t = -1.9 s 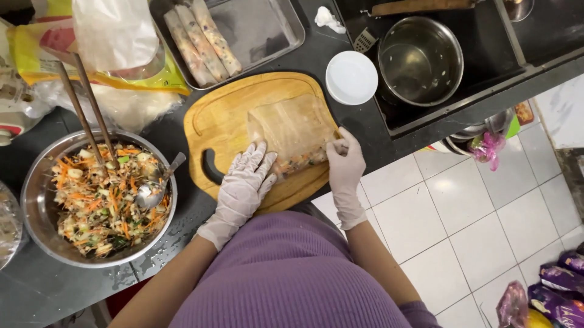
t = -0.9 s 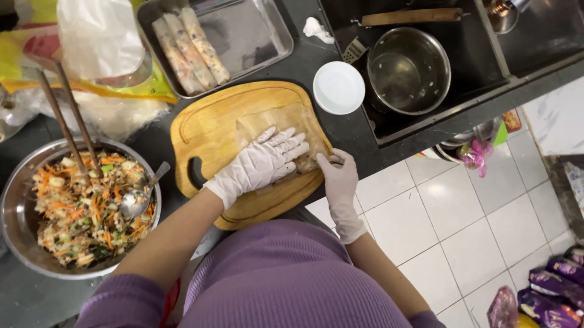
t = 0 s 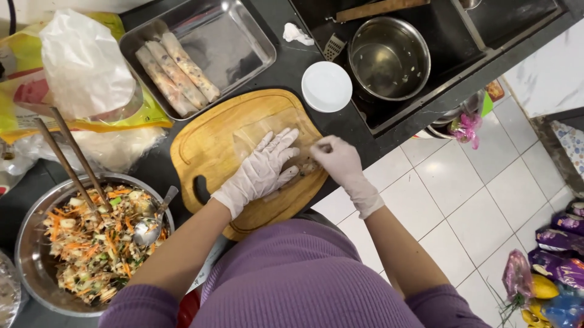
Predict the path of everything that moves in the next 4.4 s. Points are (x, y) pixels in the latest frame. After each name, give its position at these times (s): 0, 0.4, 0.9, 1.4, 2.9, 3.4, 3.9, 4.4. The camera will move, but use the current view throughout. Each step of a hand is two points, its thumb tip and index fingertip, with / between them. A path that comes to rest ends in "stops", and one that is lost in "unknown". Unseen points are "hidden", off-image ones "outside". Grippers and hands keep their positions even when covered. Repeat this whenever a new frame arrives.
left hand: (298, 173)/(299, 154) (297, 170)/(306, 148) (297, 171)/(307, 146) (299, 174)/(304, 155) (313, 180)/(307, 166) (319, 177)/(308, 167) (279, 182)/(273, 176) (279, 192)/(275, 175)
right hand: (312, 151)/(316, 147) (322, 155)/(333, 152) (321, 162)/(326, 151) (309, 164)/(302, 146) (321, 155)/(325, 157) (319, 159)/(319, 155) (308, 164)/(311, 158) (305, 168)/(298, 156)

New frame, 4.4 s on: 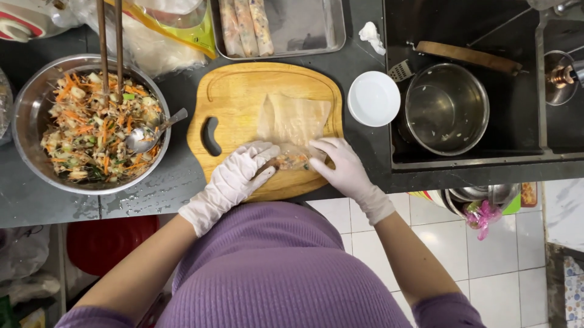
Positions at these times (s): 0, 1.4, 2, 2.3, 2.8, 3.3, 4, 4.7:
rice paper spring roll: (292, 146) (303, 136) (301, 131) (301, 148) (295, 152) (293, 151) (298, 140) (299, 140)
left hand: (275, 169)/(279, 151) (321, 170)/(325, 157) (340, 164)/(347, 149) (321, 152)/(326, 138) (279, 149)/(285, 139) (267, 172)/(274, 159) (274, 160)/(271, 145) (299, 152)/(300, 137)
right hand: (311, 160)/(311, 146) (329, 164)/(337, 140) (320, 165)/(321, 166) (341, 173)/(332, 161) (315, 176)/(314, 158) (317, 170)/(313, 158) (317, 155)/(321, 142) (316, 156)/(313, 146)

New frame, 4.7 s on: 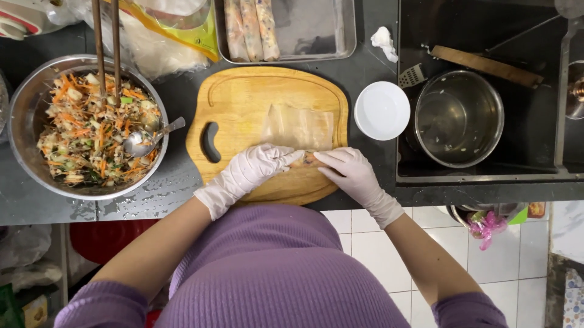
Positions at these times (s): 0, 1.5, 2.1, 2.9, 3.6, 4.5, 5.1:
rice paper spring roll: (301, 150) (299, 151) (297, 144) (299, 142) (286, 145) (301, 145) (301, 143)
left hand: (300, 165)/(301, 148) (275, 166)/(281, 153) (265, 160)/(272, 150) (294, 157)/(306, 142) (296, 162)/(302, 152) (279, 155)/(289, 144) (276, 159)/(279, 138)
right hand: (318, 167)/(315, 156) (321, 167)/(320, 152) (326, 156)/(321, 149) (307, 158)/(306, 146) (270, 127)/(278, 125) (317, 158)/(315, 148) (318, 158)/(316, 148)

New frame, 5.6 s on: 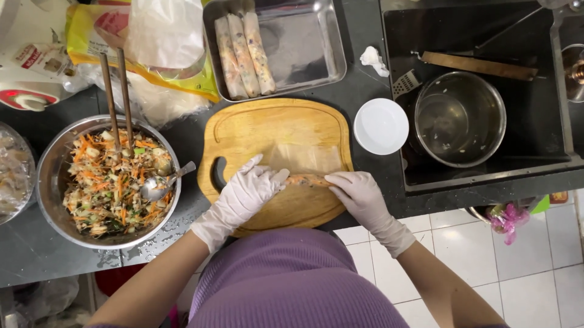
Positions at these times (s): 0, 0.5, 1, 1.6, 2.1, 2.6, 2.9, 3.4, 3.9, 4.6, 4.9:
rice paper spring roll: (306, 175) (302, 176) (307, 177) (293, 181) (310, 179) (307, 171) (312, 167) (306, 167) (302, 174) stops
left hand: (280, 190)/(277, 183) (282, 191)/(285, 167) (304, 194)/(307, 167) (273, 198)/(274, 181) (288, 199)/(295, 179) (272, 180)/(274, 175) (315, 192)/(322, 169) (302, 193)/(304, 178) (274, 170)/(275, 166) (286, 177)/(278, 168) (277, 173)/(266, 167)
right hand: (330, 185)/(324, 178) (329, 185)/(324, 176) (321, 188)/(316, 179) (288, 192)/(286, 185) (331, 194)/(328, 181) (334, 173)/(331, 169) (330, 173)/(326, 169) (322, 185)/(320, 173) (293, 188)/(285, 182) (295, 195)/(289, 191) (296, 187)/(285, 182)

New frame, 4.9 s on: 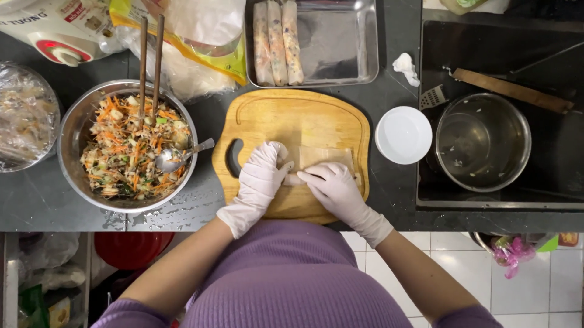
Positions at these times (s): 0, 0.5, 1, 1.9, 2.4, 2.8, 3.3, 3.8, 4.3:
rice paper spring roll: (318, 173) (314, 173) (306, 180) (321, 175) (320, 167) (317, 165) (316, 157) (311, 152) (306, 167)
left hand: (291, 165)/(282, 157) (293, 193)/(298, 165) (298, 189)/(290, 186) (284, 183)/(290, 179) (292, 185)/(296, 174) (287, 168)/(283, 167) (305, 167)/(304, 161) (292, 150)/(291, 142) (313, 167)/(305, 162)
right hand: (309, 181)/(298, 174) (310, 188)/(304, 173) (281, 163)/(288, 158) (348, 186)/(345, 175) (345, 171)/(345, 164) (339, 173)/(336, 165) (326, 172)/(319, 155) (321, 163)/(326, 145) (309, 175)/(315, 163)

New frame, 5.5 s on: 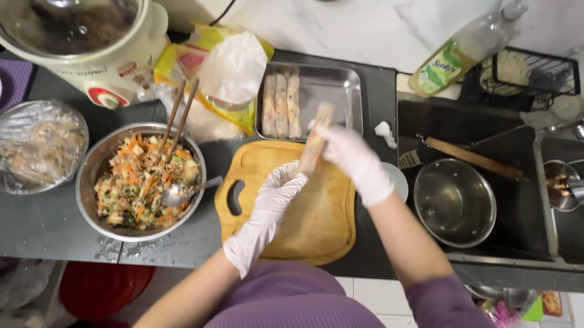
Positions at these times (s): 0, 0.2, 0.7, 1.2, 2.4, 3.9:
rice paper spring roll: (316, 139) (319, 100) (306, 101) (291, 115) stops
stack of white rice paper sheets: (232, 68) (232, 68) (232, 68) (232, 68) (219, 58) (164, 33)
left hand: (307, 174)/(298, 164) (294, 176)/(288, 167) (277, 190)/(274, 178) (172, 180)/(175, 163) (236, 79)/(210, 67) (176, 34)/(171, 25)
right hand: (313, 127)/(314, 124) (315, 86)/(318, 86) (306, 103)/(308, 98) (263, 154)/(255, 146) (223, 33)/(242, 47) (331, 27)/(333, 35)

